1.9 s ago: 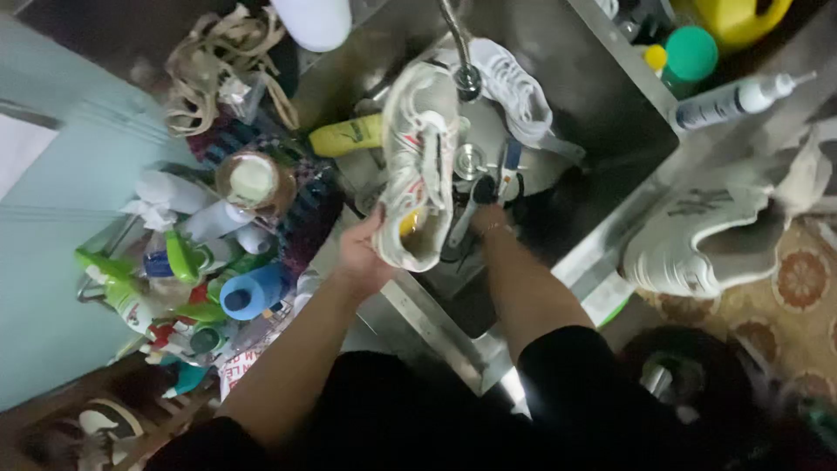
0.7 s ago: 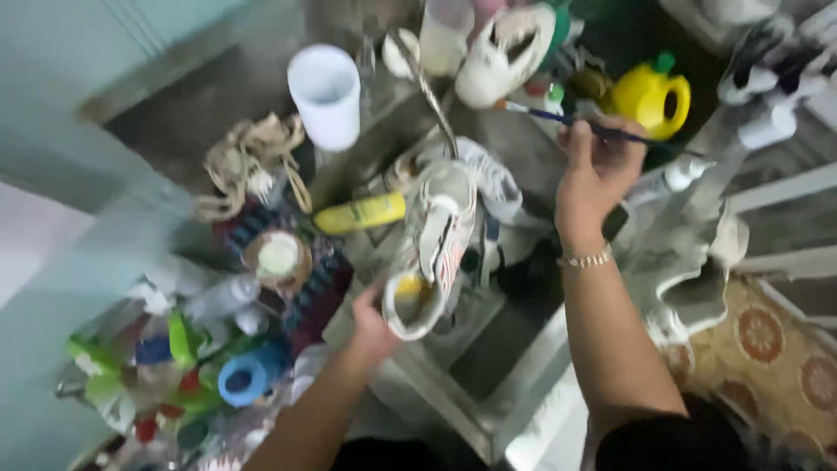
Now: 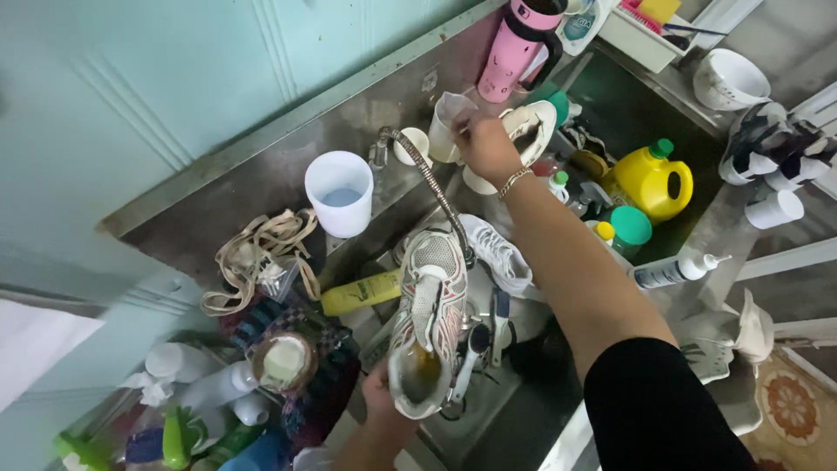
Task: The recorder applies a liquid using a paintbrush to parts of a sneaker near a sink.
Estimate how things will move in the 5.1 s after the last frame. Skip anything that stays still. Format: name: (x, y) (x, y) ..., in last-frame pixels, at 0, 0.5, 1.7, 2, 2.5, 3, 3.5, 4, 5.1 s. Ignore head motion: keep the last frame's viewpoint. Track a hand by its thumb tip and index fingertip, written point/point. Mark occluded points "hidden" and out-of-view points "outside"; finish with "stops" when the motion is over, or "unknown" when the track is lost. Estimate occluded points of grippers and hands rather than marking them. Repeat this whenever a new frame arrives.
white mesh sneaker with red accents: (429, 321) (432, 327) (468, 320) (520, 357) (530, 376) (519, 362) (515, 354) (517, 357) (519, 361)
clear plastic measuring cup of yellowish liquid: (451, 127) (448, 127) outside outside outside stops
left hand: (394, 357)/(417, 344) (393, 362)/(419, 347) (422, 358)/(460, 350) (467, 388)/(501, 370) (481, 395)/(516, 396) (466, 385)/(488, 378) (461, 381)/(482, 374) (464, 384)/(486, 377) (474, 428)/(491, 377)
right hand: (455, 135)/(456, 129) (452, 135)/(457, 132) outside outside outside outside outside outside outside

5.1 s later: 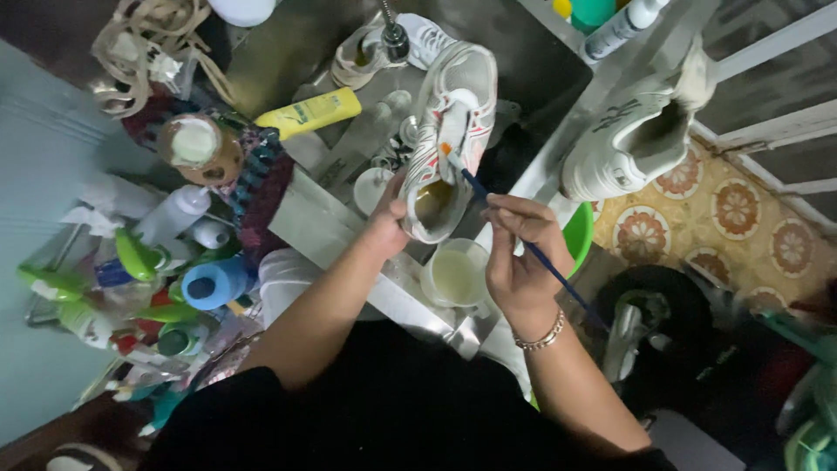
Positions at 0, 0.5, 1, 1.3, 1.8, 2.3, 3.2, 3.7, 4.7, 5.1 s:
white mesh sneaker with red accents: (450, 139) (445, 144) (445, 147) (442, 147) (448, 154) (462, 161) stops
blue-handled paintbrush: (518, 233) (505, 237) (465, 234) (561, 259) (498, 305) (620, 227) (603, 229) (527, 294) (601, 216) (594, 277)
left hand: (403, 205)/(426, 167) (413, 191)/(423, 162) (398, 175)/(416, 180) (396, 178)/(407, 175) (392, 178)/(409, 173) (402, 182)/(418, 178) (405, 186)/(420, 179) (407, 184)/(430, 175) (409, 191)/(419, 182) (408, 184)/(432, 179)
right hand: (500, 215)/(506, 218) (486, 216)/(496, 223) (452, 223)/(445, 215) (558, 259)/(576, 259) (490, 304)/(484, 295) (627, 216)/(634, 226) (602, 218)/(623, 228) (497, 294)/(502, 289) (590, 210)/(613, 219) (569, 262)/(592, 265)

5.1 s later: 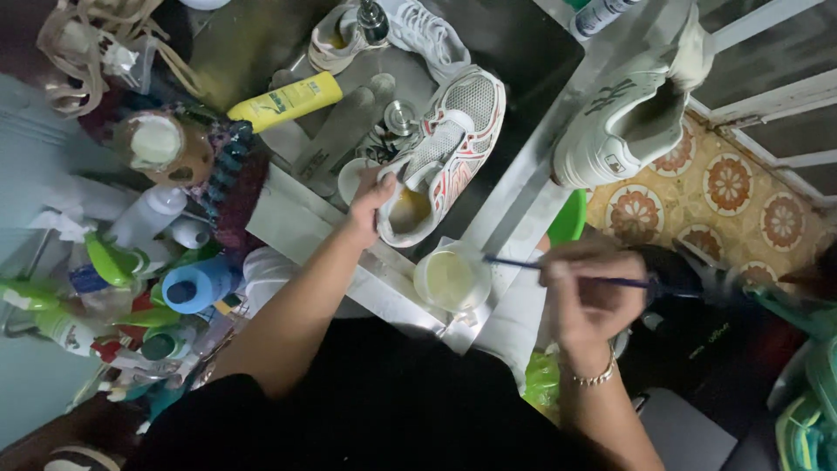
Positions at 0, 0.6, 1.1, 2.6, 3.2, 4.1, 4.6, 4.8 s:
white mesh sneaker with red accents: (443, 154) (441, 154) (442, 154) (429, 136) (427, 133) (440, 147) (448, 161) (449, 162)
blue-handled paintbrush: (582, 275) (570, 259) (525, 198) (521, 282) (518, 241) (563, 263) (589, 183) (594, 185)
left hand: (389, 176)/(414, 169) (395, 184)/(407, 188) (397, 183)/(418, 176) (397, 185)/(410, 150) (397, 192)/(405, 143) (405, 196)/(419, 162) (413, 200)/(427, 168) (413, 200)/(426, 167)
right hand: (556, 259)/(580, 262) (556, 245)/(576, 255) (497, 181)/(517, 186) (508, 275)/(528, 274) (500, 227)/(517, 234) (552, 253)/(571, 258) (577, 161)/(594, 174) (571, 160)/(589, 172)

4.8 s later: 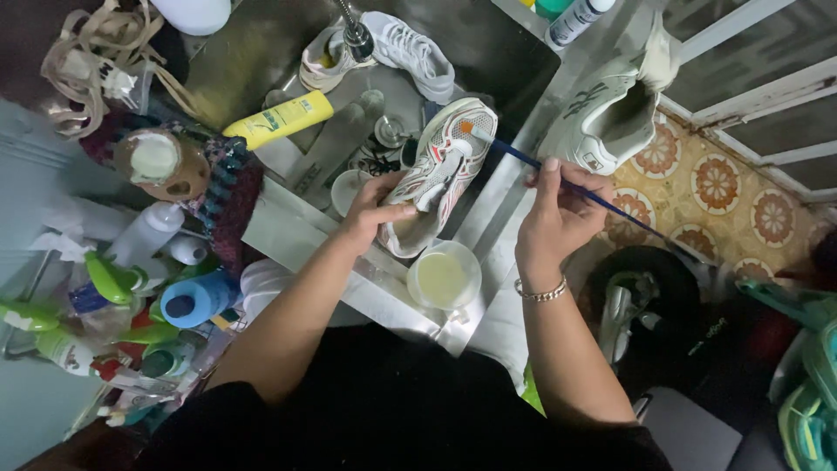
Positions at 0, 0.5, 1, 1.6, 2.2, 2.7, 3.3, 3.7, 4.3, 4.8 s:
blue-handled paintbrush: (575, 187) (570, 202) (487, 286) (579, 205) (564, 206) (506, 280) (579, 218) (578, 207) (580, 241) (517, 271)
right hand: (552, 164)/(570, 175) (562, 188)/(584, 200) (472, 291)/(476, 287) (578, 189)/(591, 206) (547, 190)/(564, 204) (479, 276)/(488, 280) (577, 205)/(594, 217) (564, 188)/(580, 205) (581, 223)/(606, 237) (482, 278)/(495, 277)

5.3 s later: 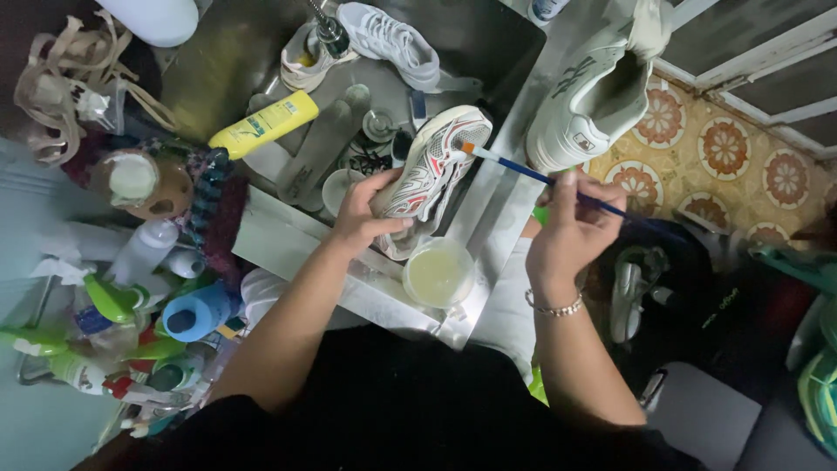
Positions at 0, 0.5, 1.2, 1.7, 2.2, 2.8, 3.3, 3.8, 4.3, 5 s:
white mesh sneaker with red accents: (432, 177) (428, 173) (428, 171) (427, 173) (427, 173) (426, 173) (427, 169) (417, 159) (415, 159) (422, 165)
blue-handled paintbrush: (570, 191) (557, 195) (491, 269) (573, 196) (565, 190) (556, 197) (546, 200) (568, 236) (501, 259) (549, 170)
left hand: (407, 223)/(408, 172) (401, 220)/(405, 170) (399, 218)/(406, 171) (399, 220)/(408, 173) (398, 219)/(407, 173) (396, 217)/(407, 177) (393, 214)/(402, 174) (381, 199)/(397, 169) (379, 195)/(393, 174) (385, 199)/(404, 176)
right hand: (570, 175)/(586, 187) (550, 180)/(569, 194) (461, 271)/(468, 270) (569, 178)/(586, 192) (553, 171)/(571, 186) (535, 179)/(557, 191) (523, 189)/(542, 199) (570, 220)/(604, 224) (467, 272)/(479, 268) (542, 154)/(559, 168)

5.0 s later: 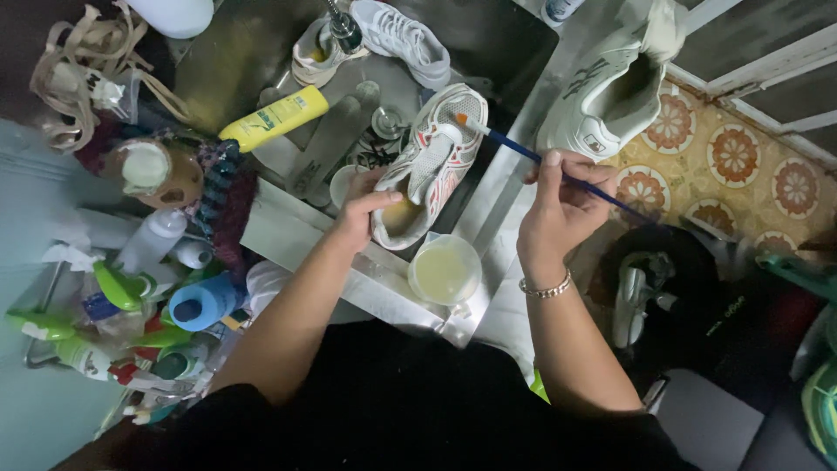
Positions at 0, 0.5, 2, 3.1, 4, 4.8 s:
blue-handled paintbrush: (560, 171) (546, 176) (570, 182) (525, 244) (573, 178) (507, 264)
left hand: (394, 197)/(413, 174) (396, 202)/(411, 177) (405, 217)/(416, 172) stops
right hand: (553, 155)/(570, 169) (529, 161)/(551, 171) (559, 158)/(575, 174) (497, 245)/(516, 245) (565, 160)/(585, 176) (472, 269)/(485, 270)

